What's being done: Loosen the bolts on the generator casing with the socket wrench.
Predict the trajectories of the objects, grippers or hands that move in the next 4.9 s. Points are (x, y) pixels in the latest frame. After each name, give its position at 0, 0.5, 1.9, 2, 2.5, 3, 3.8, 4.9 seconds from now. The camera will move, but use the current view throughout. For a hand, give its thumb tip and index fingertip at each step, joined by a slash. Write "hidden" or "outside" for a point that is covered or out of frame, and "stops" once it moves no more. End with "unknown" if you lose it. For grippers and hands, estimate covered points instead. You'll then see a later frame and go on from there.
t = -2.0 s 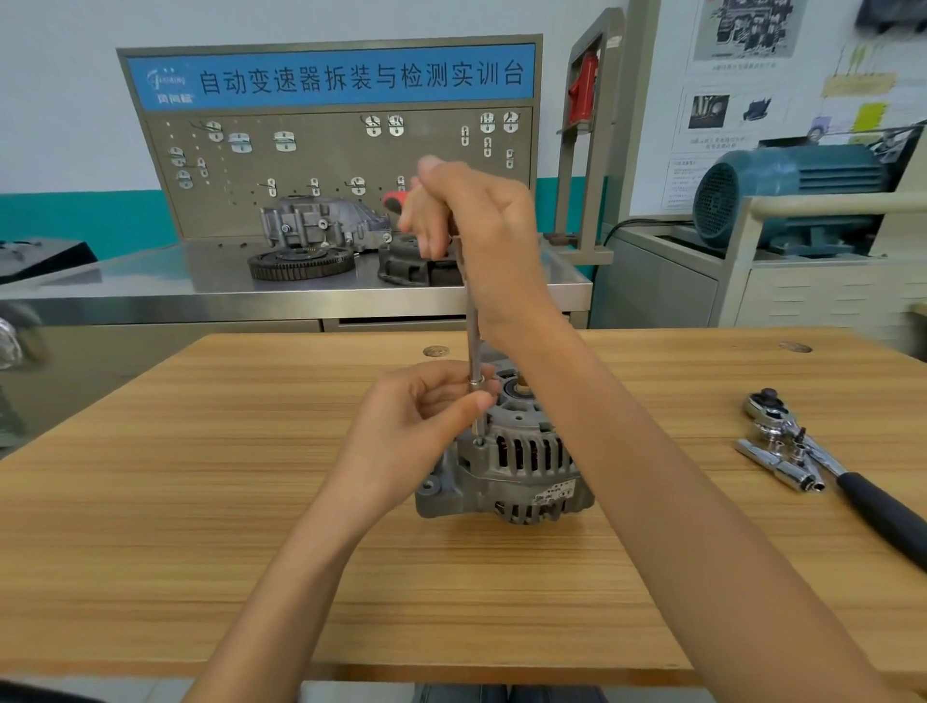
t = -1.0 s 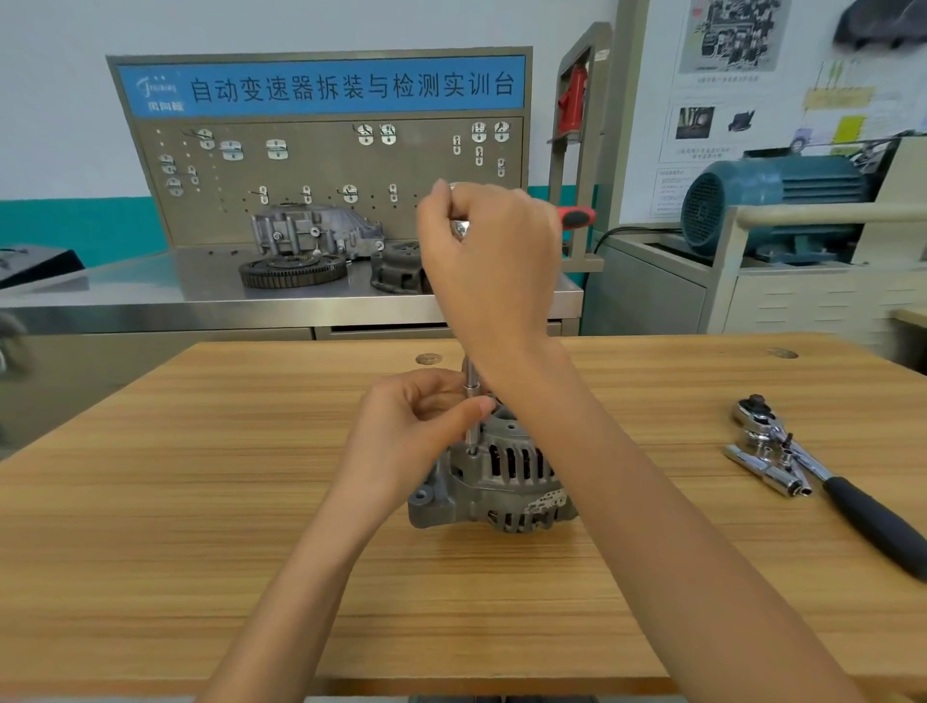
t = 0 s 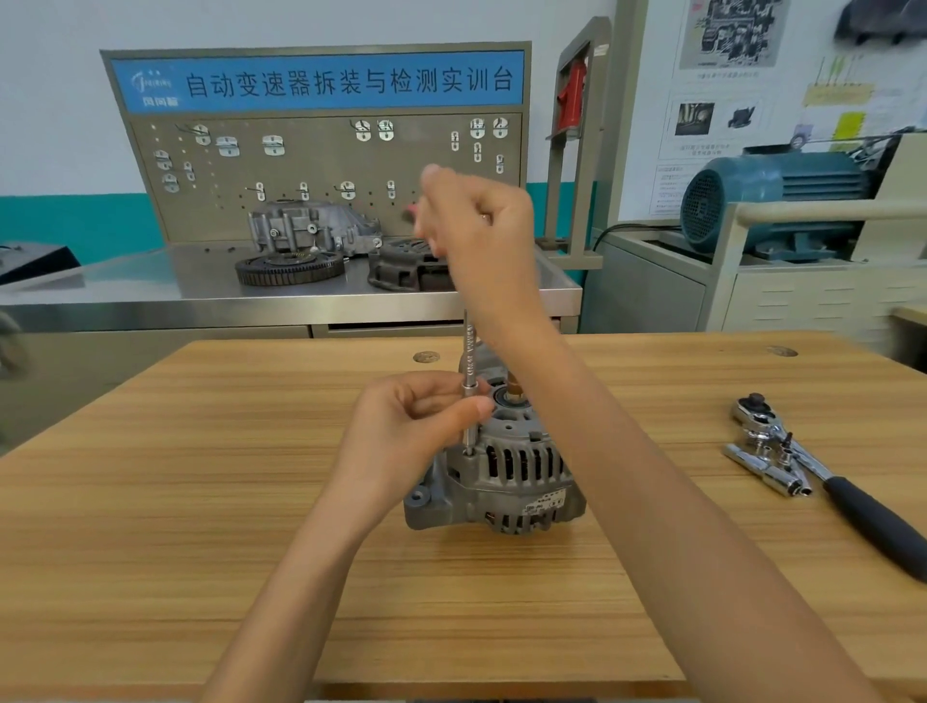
right hand: (425, 182)/(439, 249) (415, 180)/(443, 243) (440, 164)/(440, 246) (431, 171)/(460, 241) (425, 174)/(442, 245) (419, 170)/(433, 247) (420, 178)/(452, 236) (403, 179)/(429, 249)

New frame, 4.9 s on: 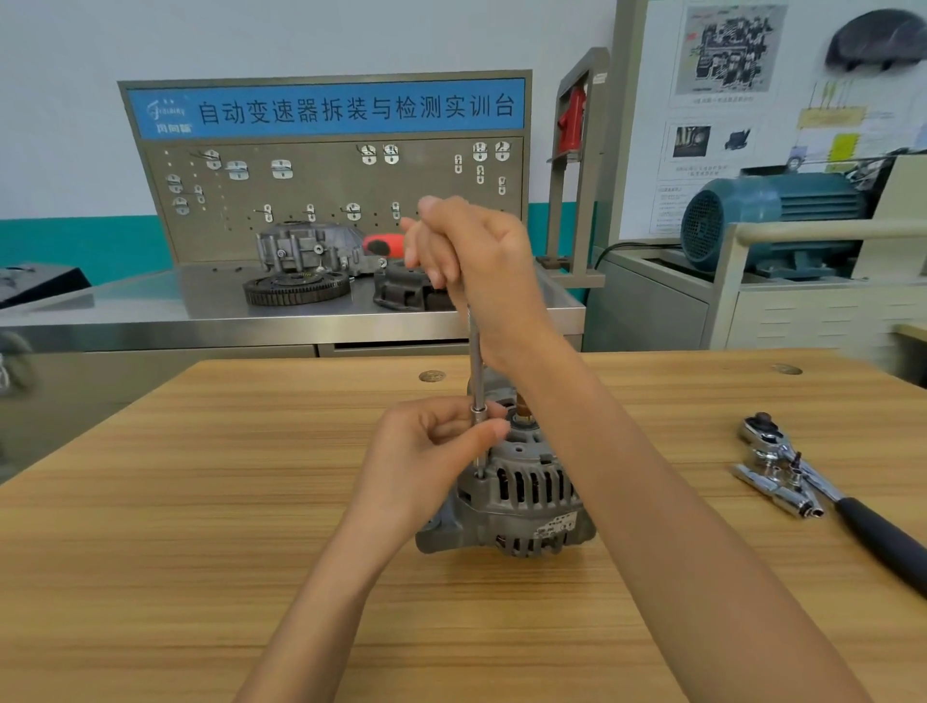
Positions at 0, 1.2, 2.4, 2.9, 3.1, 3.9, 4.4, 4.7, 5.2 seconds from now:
right hand: (417, 211)/(444, 278) (443, 203)/(451, 281) (440, 209)/(450, 269) (448, 203)/(456, 277) (439, 194)/(447, 269) (438, 196)/(456, 261) (436, 205)/(464, 271) (440, 208)/(450, 272) (428, 202)/(449, 275)

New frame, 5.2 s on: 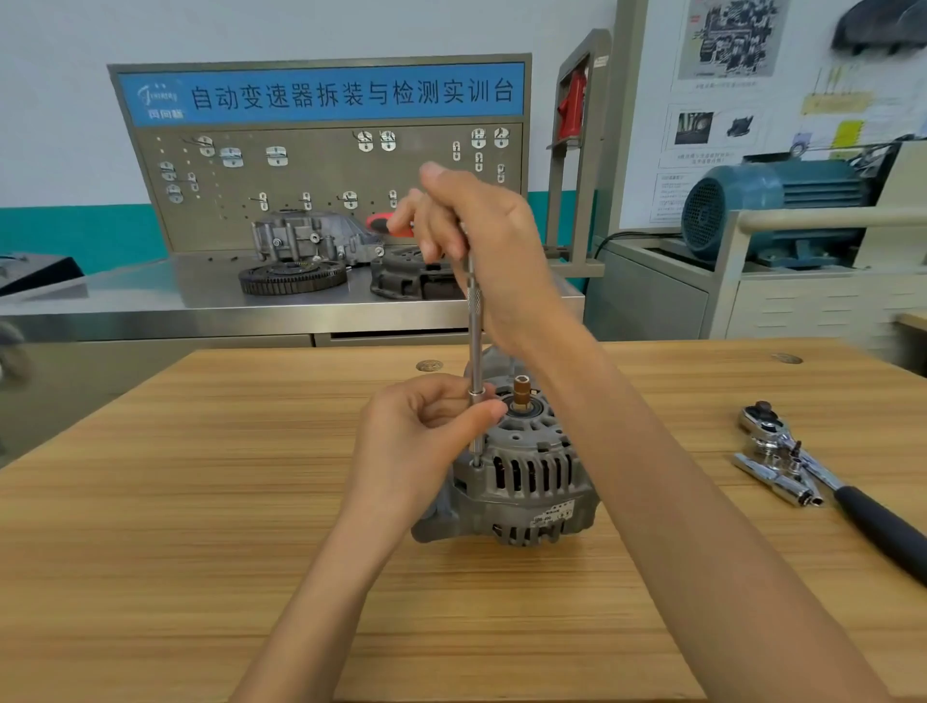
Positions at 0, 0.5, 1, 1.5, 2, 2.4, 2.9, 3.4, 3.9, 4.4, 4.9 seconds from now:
right hand: (421, 179)/(442, 256) (432, 171)/(459, 247) (427, 177)/(460, 257) (412, 181)/(429, 246) (425, 186)/(438, 249) (433, 183)/(451, 260) (428, 185)/(449, 256) (429, 177)/(439, 239) (442, 186)/(452, 248) (417, 189)/(436, 264) (423, 187)/(427, 257)

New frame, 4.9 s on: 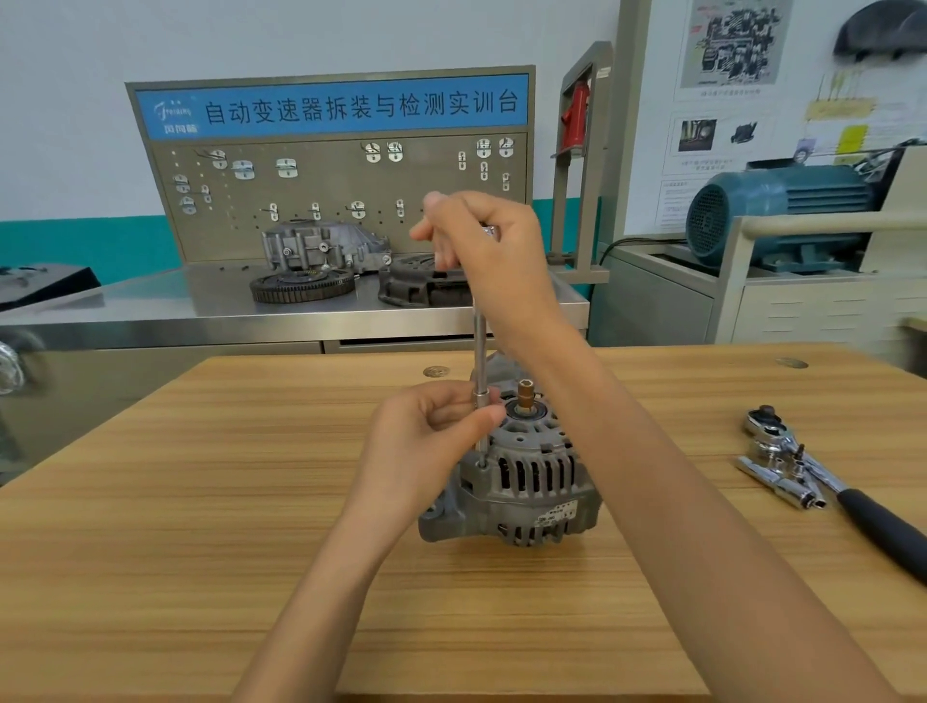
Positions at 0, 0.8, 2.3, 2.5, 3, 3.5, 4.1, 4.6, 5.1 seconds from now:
right hand: (430, 201)/(434, 267) (446, 196)/(449, 247) (429, 196)/(452, 253) (443, 192)/(450, 259) (430, 189)/(447, 258) (427, 195)/(450, 249) (403, 192)/(424, 251) (418, 190)/(445, 248) (414, 190)/(441, 245)

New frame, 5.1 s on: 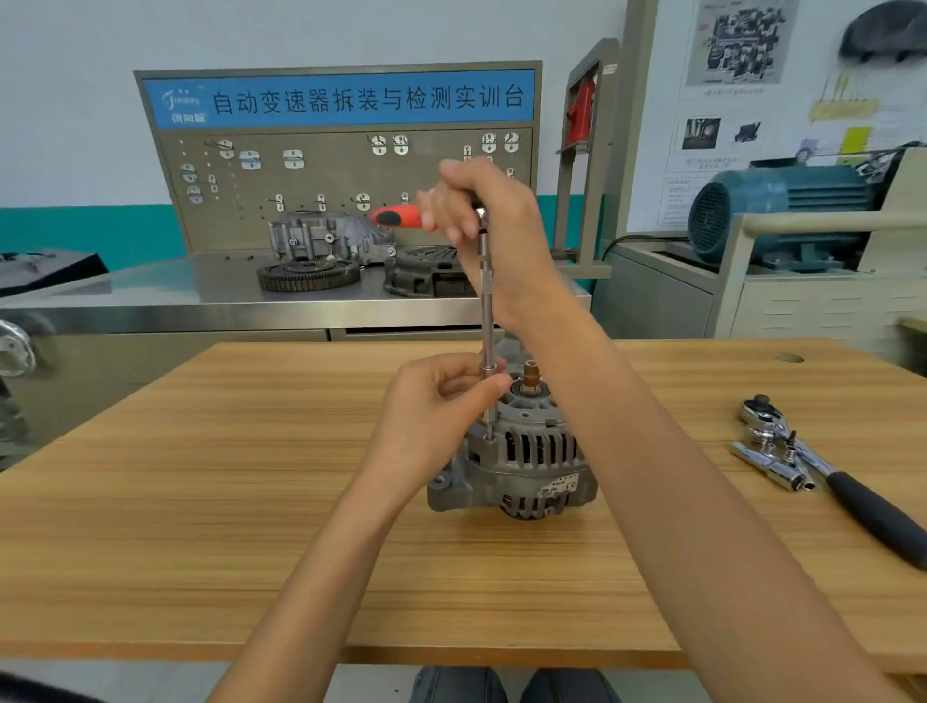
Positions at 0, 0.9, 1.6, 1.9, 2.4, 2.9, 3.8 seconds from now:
right hand: (433, 174)/(458, 224) (473, 168)/(470, 236) (454, 173)/(480, 223) (463, 177)/(460, 239) (459, 172)/(465, 234) (450, 171)/(479, 227) (463, 173)/(480, 234)

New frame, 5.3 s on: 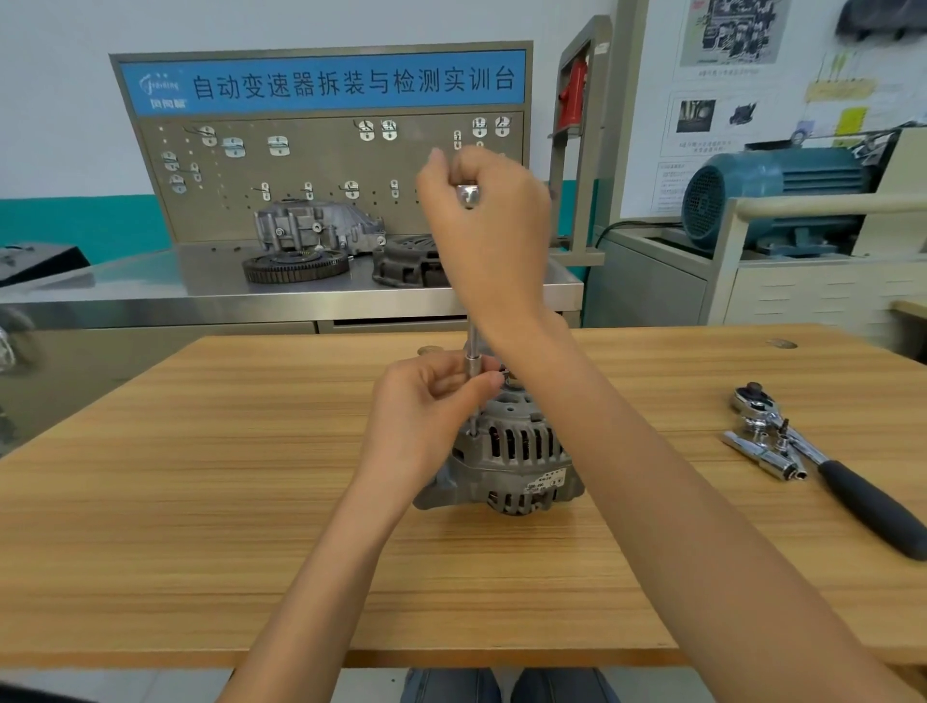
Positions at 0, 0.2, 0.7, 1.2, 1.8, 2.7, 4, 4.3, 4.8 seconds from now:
left hand: (498, 373)/(505, 360) (497, 371)/(504, 359) (488, 381)/(507, 374) (493, 378)/(504, 365) (493, 381)/(501, 366) (498, 381)/(503, 366) (498, 384)/(502, 372) (496, 402)/(495, 365) (501, 417)/(493, 415)
right hand: (446, 156)/(440, 217) (433, 153)/(443, 213) (435, 154)/(431, 208) (443, 153)/(443, 210) (440, 156)/(440, 216) (421, 164)/(443, 212) (446, 154)/(454, 218) (443, 151)/(465, 207) (455, 153)/(455, 202)

